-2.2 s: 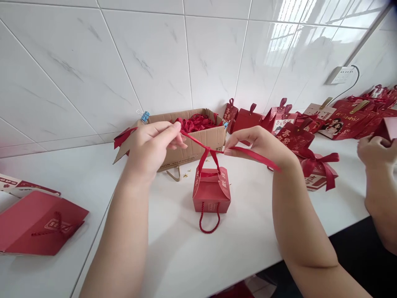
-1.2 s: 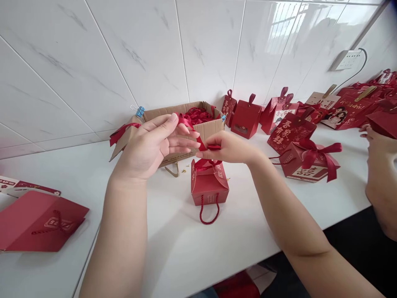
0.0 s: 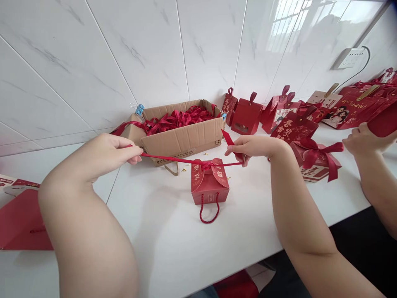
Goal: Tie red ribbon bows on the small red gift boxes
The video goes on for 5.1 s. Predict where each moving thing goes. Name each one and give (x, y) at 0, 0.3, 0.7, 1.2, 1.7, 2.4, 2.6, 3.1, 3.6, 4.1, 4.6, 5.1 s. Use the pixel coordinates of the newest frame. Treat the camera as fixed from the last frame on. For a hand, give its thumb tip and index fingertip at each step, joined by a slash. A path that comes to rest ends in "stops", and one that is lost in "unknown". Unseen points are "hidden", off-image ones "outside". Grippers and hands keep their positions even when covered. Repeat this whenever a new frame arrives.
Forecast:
right hand: (225, 150)/(227, 159) (229, 149)/(233, 158) (234, 150)/(239, 160) (217, 163)/(232, 159) (211, 167)/(226, 162) (214, 167)/(228, 162) (219, 153)/(232, 161) (232, 150)/(245, 157) (240, 147)/(244, 150) (240, 125)/(252, 103) (218, 170)/(219, 169) (217, 168)/(223, 169)

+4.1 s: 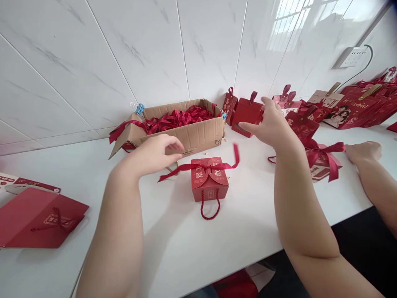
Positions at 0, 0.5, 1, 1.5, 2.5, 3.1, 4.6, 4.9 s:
red satin ribbon: (208, 168) (208, 169) (206, 167) (206, 170) (212, 163) (210, 160) (204, 160) (205, 160)
left hand: (182, 157)/(181, 152) (201, 168)/(199, 170) (199, 170)/(195, 171) (198, 173)/(194, 173) (202, 171)/(198, 171) (214, 146)/(209, 150) (200, 164)/(201, 154) (204, 152)/(214, 141)
right hand: (239, 124)/(252, 103) (217, 169)/(219, 169) (216, 167)/(222, 168) (221, 177)/(234, 175) (215, 151)/(211, 146) (213, 154)/(215, 145) (206, 164)/(203, 164) (210, 170)/(202, 172)

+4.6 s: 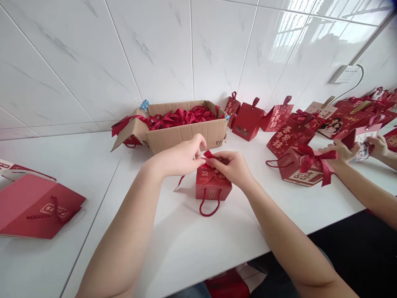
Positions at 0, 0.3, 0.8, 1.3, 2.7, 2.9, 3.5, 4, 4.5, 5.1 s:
small red gift box with cord handle: (213, 182) (212, 183) (211, 183) (211, 183) (215, 182) (215, 182) (216, 180) (216, 180) (217, 179) (198, 189)
red satin ribbon: (208, 157) (209, 157) (211, 155) (209, 154) (221, 164) (222, 164) (223, 162) (220, 160) (223, 160) (195, 175)
left hand: (204, 161)/(205, 152) (210, 150)/(220, 140) (212, 155)/(205, 150) (205, 156)/(207, 150) (219, 166)/(216, 165) (216, 164)/(218, 166) (218, 162)/(216, 165) (211, 166)/(213, 165) (220, 166)/(214, 167) (187, 174)/(188, 174)
right hand: (209, 161)/(206, 162) (213, 167)/(205, 169) (206, 161)/(207, 156) (207, 162)/(208, 158) (218, 152)/(220, 152) (217, 152)/(220, 151) (221, 163)/(221, 152) (225, 164)/(222, 153) (226, 164)/(220, 151) (205, 174)/(204, 163)

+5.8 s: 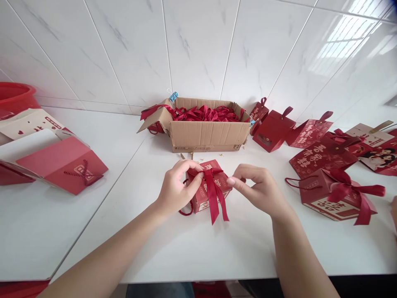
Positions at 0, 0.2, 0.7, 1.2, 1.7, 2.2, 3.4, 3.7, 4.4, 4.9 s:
red satin ribbon: (208, 175) (208, 175) (210, 177) (209, 176) (203, 176) (203, 174) (204, 177) (203, 177) (201, 180) (203, 183)
left hand: (200, 175)/(202, 174) (202, 176)/(202, 174) (198, 171)/(199, 172) (200, 174)/(203, 175) (198, 170)/(201, 172) (196, 171)/(198, 170) (196, 170)/(198, 172) (197, 171)/(198, 172) (198, 171)/(199, 172) (195, 168)/(196, 168)
right hand: (225, 184)/(228, 192) (207, 178)/(205, 170) (222, 177)/(212, 173) (222, 174)/(209, 172) (224, 173)/(206, 178) (226, 172)/(205, 172) (231, 181)/(210, 176) (228, 185)/(209, 174) (225, 188)/(204, 183) (228, 190)/(204, 189)

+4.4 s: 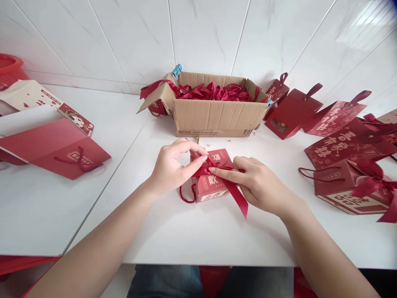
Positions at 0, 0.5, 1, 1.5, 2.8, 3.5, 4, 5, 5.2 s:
red satin ribbon: (208, 167) (210, 170) (213, 165) (213, 163) (221, 163) (218, 165) (220, 163) (221, 166) (222, 166)
left hand: (204, 157)/(206, 158) (201, 153)/(203, 154) (202, 153)/(203, 152) (200, 155)/(201, 146) (204, 153)/(204, 157) (211, 161)/(211, 163) (212, 160)/(211, 160) (216, 166)/(215, 170) (218, 167)/(218, 167)
right hand: (235, 176)/(211, 170) (238, 178)/(211, 177) (238, 177)/(216, 161) (235, 178)/(217, 163) (247, 160)/(240, 156) (229, 173)/(235, 171) (233, 170)/(234, 175) (231, 167)/(221, 167) (229, 167)/(222, 167)

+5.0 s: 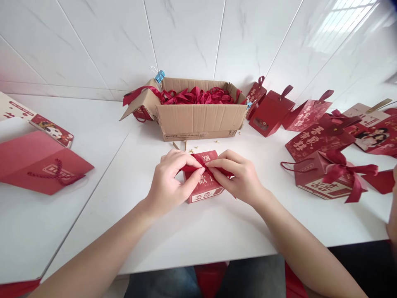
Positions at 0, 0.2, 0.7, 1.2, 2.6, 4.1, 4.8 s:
left hand: (200, 168)/(200, 172) (202, 169)/(202, 169) (200, 166)/(202, 169) (199, 168)/(201, 169) (205, 172)/(203, 153) (207, 165)/(202, 157) (204, 158)/(203, 164)
right hand: (215, 168)/(206, 168) (213, 168)/(206, 169) (211, 167)/(205, 166) (214, 167)/(212, 169) (220, 176)/(208, 173) (226, 175)/(207, 176) (225, 177)/(207, 174)

